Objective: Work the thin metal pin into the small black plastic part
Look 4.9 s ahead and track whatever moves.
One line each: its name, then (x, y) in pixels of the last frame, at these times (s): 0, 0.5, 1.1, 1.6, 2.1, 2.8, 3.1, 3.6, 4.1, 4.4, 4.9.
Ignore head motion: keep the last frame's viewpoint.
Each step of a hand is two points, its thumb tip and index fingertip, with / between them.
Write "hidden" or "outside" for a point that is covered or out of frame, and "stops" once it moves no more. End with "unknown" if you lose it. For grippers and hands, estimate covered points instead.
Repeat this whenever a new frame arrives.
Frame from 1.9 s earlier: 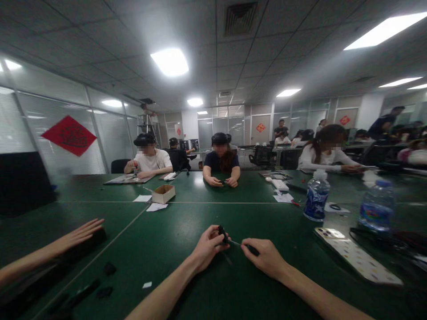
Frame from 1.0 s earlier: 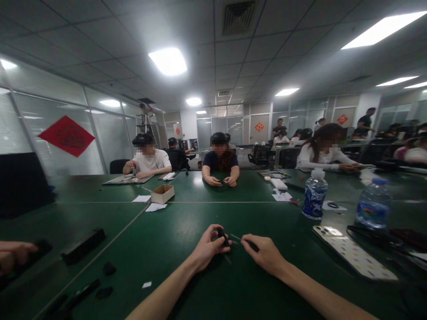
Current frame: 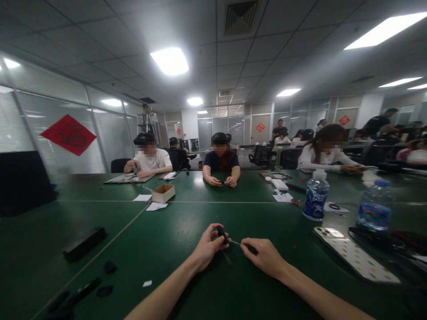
left hand: (226, 235)/(223, 227) (226, 236)/(223, 227) (226, 237)/(224, 228) (225, 233)/(224, 226) (228, 239)/(228, 233) (223, 230)/(225, 228) (225, 234)/(226, 230) (226, 235)/(227, 231) (226, 234)/(227, 233) stops

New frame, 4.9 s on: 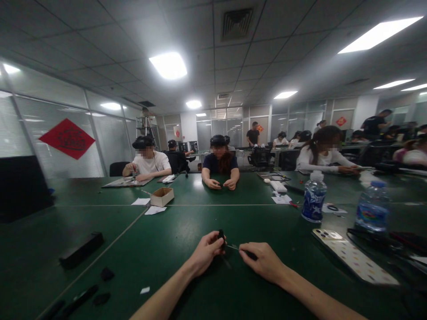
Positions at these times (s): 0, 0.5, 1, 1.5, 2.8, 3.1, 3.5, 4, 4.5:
thin metal pin tool with black handle: (245, 252) (246, 253) (246, 252) (247, 253) (245, 249) (247, 243) (245, 248) stops
left hand: (224, 239)/(227, 238) (226, 241)/(228, 239) (225, 240)/(228, 236) (226, 242)/(228, 238) (224, 239)/(226, 236) (228, 243)/(230, 242) (223, 236)/(222, 229) (227, 245)/(227, 236) (224, 237)/(226, 242)

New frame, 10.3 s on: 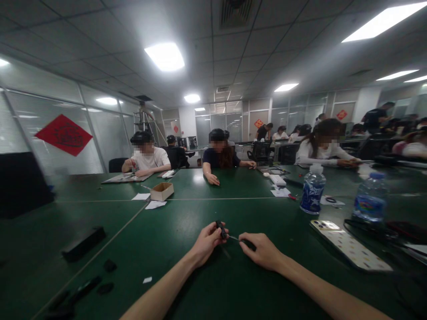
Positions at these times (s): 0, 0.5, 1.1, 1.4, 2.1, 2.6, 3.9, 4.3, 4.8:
thin metal pin tool with black handle: (244, 242) (244, 241) (245, 237) (245, 239) (245, 239) (244, 241) (249, 228) (244, 240) (244, 240)
right hand: (241, 244)/(238, 245) (241, 243)/(238, 243) (241, 240)/(238, 240) (240, 240)/(237, 240) (240, 241)/(237, 242) (240, 242)/(237, 243) (244, 230)/(240, 231) (240, 242)/(237, 242) (240, 242)/(236, 244)

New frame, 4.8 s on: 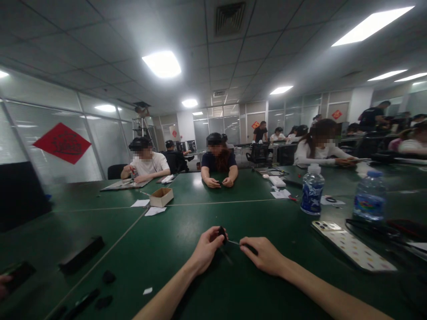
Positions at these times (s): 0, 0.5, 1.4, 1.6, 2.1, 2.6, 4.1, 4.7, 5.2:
left hand: (225, 236)/(226, 230) (226, 238)/(227, 233) (227, 235)/(227, 232) (226, 236)/(227, 232) (225, 235)/(226, 231) (223, 233)/(224, 229) (227, 240)/(228, 234) (226, 236)/(226, 231) (231, 242)/(233, 239)

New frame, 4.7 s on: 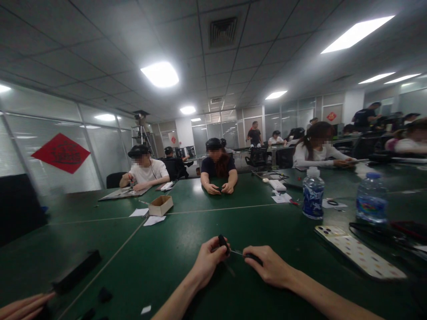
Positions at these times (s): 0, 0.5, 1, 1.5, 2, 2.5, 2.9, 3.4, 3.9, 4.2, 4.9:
left hand: (228, 246)/(228, 240) (233, 252)/(235, 248) (225, 243)/(230, 243) (224, 243)/(225, 239) (225, 246)/(224, 238) (227, 248)/(225, 240) (228, 248)/(226, 241) stops

